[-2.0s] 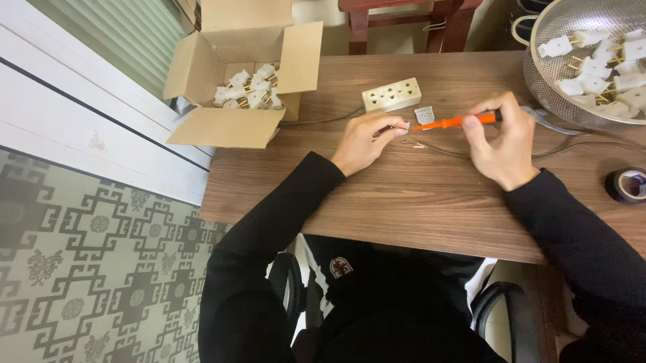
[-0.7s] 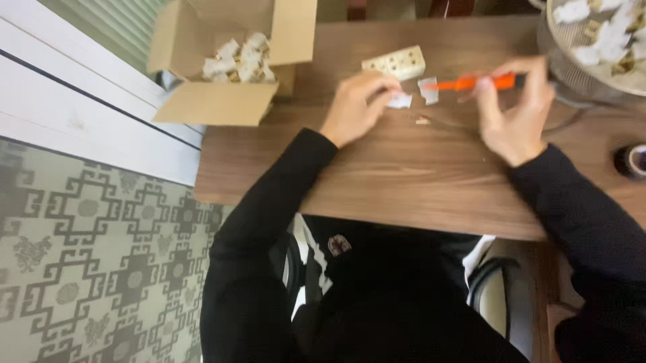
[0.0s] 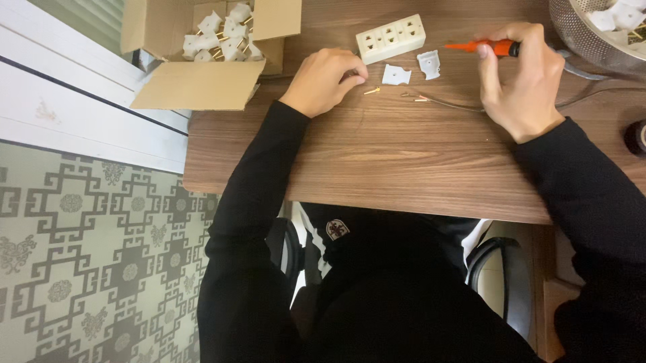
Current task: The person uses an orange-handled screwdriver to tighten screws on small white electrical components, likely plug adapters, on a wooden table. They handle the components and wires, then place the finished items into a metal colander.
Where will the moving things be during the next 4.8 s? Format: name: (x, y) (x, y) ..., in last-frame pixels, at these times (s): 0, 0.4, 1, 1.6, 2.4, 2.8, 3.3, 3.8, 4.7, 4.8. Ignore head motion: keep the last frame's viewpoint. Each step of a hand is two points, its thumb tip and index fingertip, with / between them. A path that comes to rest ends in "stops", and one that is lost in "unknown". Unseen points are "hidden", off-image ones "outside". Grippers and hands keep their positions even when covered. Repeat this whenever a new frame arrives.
orange-handled screwdriver: (485, 47) (480, 49) (508, 39) (496, 80) (502, 70) (500, 71) (478, 84) (482, 84) (481, 89) (483, 89)
white plug base half: (429, 65) (429, 65) (429, 65) (429, 65) (429, 65) (429, 65) (429, 65) (430, 72) (430, 78) (430, 81)
brown electrical cable: (558, 107) (558, 107) (558, 107) (558, 107) (564, 87) (558, 86) stops
left hand: (361, 76)/(360, 82) (365, 79)/(364, 87) (380, 72)/(380, 74) (405, 74)/(410, 59) (413, 87)/(417, 74) (414, 94)/(417, 80) (409, 108)/(410, 102) (401, 99)/(406, 97) (353, 76)/(353, 73) (345, 76)/(344, 75)
right hand: (488, 41)/(498, 38) (483, 42)/(493, 40) (513, 37)/(521, 21) (449, 74)/(458, 75) (462, 66)/(473, 59) (463, 63)/(470, 53) (437, 86)/(437, 75) (437, 90)/(438, 77) (438, 97)/(443, 87) (442, 101)/(448, 90)

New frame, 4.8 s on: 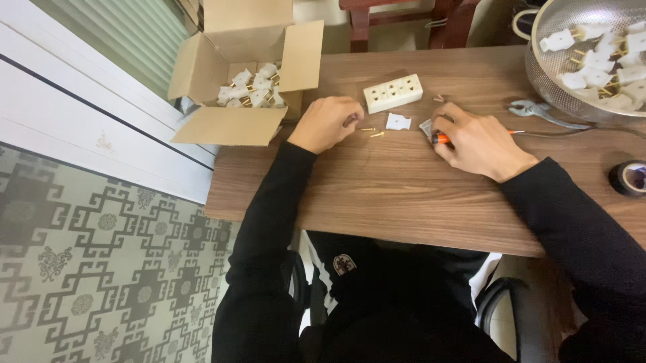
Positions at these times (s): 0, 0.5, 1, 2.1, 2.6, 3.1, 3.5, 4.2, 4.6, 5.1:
orange-handled screwdriver: (474, 136) (458, 148) (467, 136) (463, 143) stops
white plug base half: (428, 128) (410, 162) (410, 162) (415, 146) (416, 142) stops
brass plug pin: (378, 134) (378, 134) (378, 134) (403, 145) (402, 140) (403, 134) stops
left hand: (354, 122)/(353, 121) (349, 124)/(351, 127) (371, 122)/(365, 125) (402, 147)/(403, 144) (402, 146)/(402, 140) (401, 137)/(402, 135) (402, 135)/(406, 129) (403, 135)/(408, 129) (407, 142)/(409, 127) (373, 124)/(373, 120)
right hand: (439, 145)/(444, 136) (421, 155)/(421, 153) (436, 133)/(434, 135) (419, 156)/(426, 145) (419, 152)/(427, 142) (421, 149)/(422, 139) (422, 149)/(423, 138) (423, 148)/(415, 142) (426, 151)/(414, 135) (428, 147)/(415, 133)

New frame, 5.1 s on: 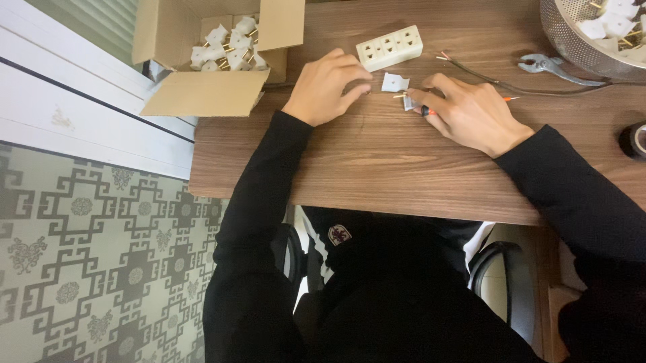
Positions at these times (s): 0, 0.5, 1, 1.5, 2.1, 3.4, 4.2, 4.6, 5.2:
orange-handled screwdriver: (466, 105) (475, 97) (468, 103) (464, 106) (461, 109) stops
brass plug pin: hidden (367, 94) (409, 104) (407, 108) (406, 110) (406, 107) (402, 107) (400, 107) hidden
left hand: (368, 86)/(368, 82) (363, 91)/(360, 96) (404, 105)/(406, 103) (402, 107)/(403, 107) (403, 114)/(400, 113) (400, 109)/(398, 109) (402, 112)/(395, 113) (398, 97)/(404, 90) (403, 106)/(407, 97)
right hand: (429, 110)/(415, 95) (442, 94)/(429, 82) (438, 102)/(422, 97) (423, 111)/(424, 109) (425, 114)/(421, 111) (425, 112)/(421, 107) (426, 118)/(427, 115) (425, 115)/(421, 111) (424, 112)/(422, 109)

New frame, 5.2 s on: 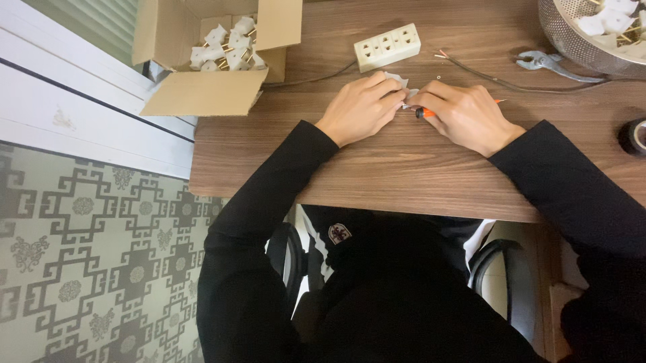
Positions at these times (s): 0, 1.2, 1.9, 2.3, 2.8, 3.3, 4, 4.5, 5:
orange-handled screwdriver: (457, 107) (464, 97) (464, 99) (464, 99) (462, 101) (458, 101) (465, 98) stops
white plug cover half: (397, 81) (398, 72) (412, 98) stops
left hand: (401, 104)/(406, 95) (388, 80)/(391, 71) (408, 104)/(409, 93) (408, 111)/(407, 96) (404, 112)/(405, 95) (407, 109)/(408, 94) (375, 69)/(378, 62) (343, 77)/(347, 82) (410, 110)/(414, 83)
right hand: (422, 110)/(420, 107) (438, 91)/(426, 79) (416, 100)/(417, 89) (419, 101)/(419, 91) (416, 107)/(412, 95) (418, 109)/(411, 96) (422, 105)/(425, 90) (421, 101)/(429, 87) (423, 107)/(426, 89)

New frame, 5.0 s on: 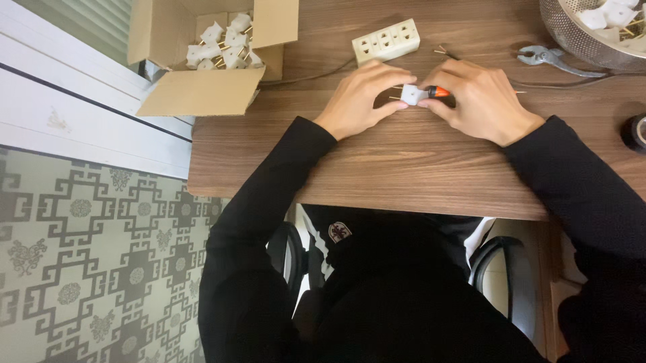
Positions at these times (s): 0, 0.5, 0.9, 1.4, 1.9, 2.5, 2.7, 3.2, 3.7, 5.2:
orange-handled screwdriver: (468, 93) (496, 75) (488, 80) (461, 95) (467, 104) (472, 97) (471, 97) (442, 97) (375, 93) (451, 80)
white plug cover half: (413, 95) (415, 95) (415, 95) (413, 98) (414, 95) (415, 96) (413, 96) (357, 17) (351, 21) (386, 50)
white plug base half: (413, 97) (415, 97) (415, 97) (413, 100) (414, 97) (415, 98) (413, 99) (360, 18) (354, 22) (385, 50)
small metal screw: hidden hidden hidden hidden hidden (339, 90) (339, 90) hidden hidden (402, 63)
left hand: (409, 107)/(414, 79) (406, 106)/(406, 98) (406, 105)/(411, 96) (407, 107)/(409, 96) (404, 109)/(406, 86) (407, 106)/(415, 93) (411, 112)/(411, 99) (351, 33)/(350, 28) (347, 34)/(346, 27) (378, 50)/(382, 53)
right hand: (423, 103)/(425, 85) (448, 75)/(452, 64) (444, 77)/(449, 72) (427, 96)/(425, 90) (427, 113)/(431, 110) (429, 104)/(432, 92) (426, 103)/(430, 91) (408, 93)/(398, 91) (346, 92)/(339, 84) (416, 64)/(410, 63)

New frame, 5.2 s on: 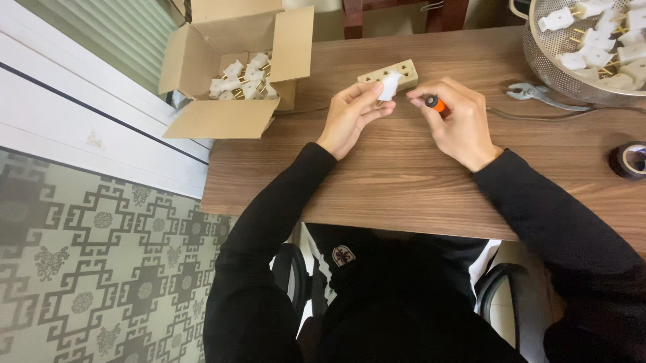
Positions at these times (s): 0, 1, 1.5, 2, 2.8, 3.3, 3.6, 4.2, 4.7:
orange-handled screwdriver: (446, 111) (442, 112) (440, 112) (445, 106) (441, 111) (443, 111) (444, 108) (447, 115) (482, 94)
white plug cover half: (389, 86) (402, 94) (404, 96) (410, 104) (407, 104) (404, 105) (401, 104) (403, 106) (412, 129)
white plug base half: (388, 86) (400, 93) (402, 95) (410, 105) (407, 105) (404, 106) (401, 105) (403, 108) (412, 131)
left hand: (381, 86)/(385, 88) (395, 96)/(400, 97) (396, 95)/(401, 97) (400, 106)/(403, 98) (399, 104)/(402, 98) (406, 116)/(404, 94) (399, 110)/(403, 94) (391, 111)/(400, 100) (408, 129)/(410, 131)
right hand: (415, 97)/(410, 96) (409, 99)/(409, 97) (407, 101)/(409, 98) (409, 111)/(414, 94) (410, 110)/(412, 91) (408, 109)/(407, 96) (410, 107)/(406, 96) (410, 116)/(405, 95) (542, 40)/(497, 47)

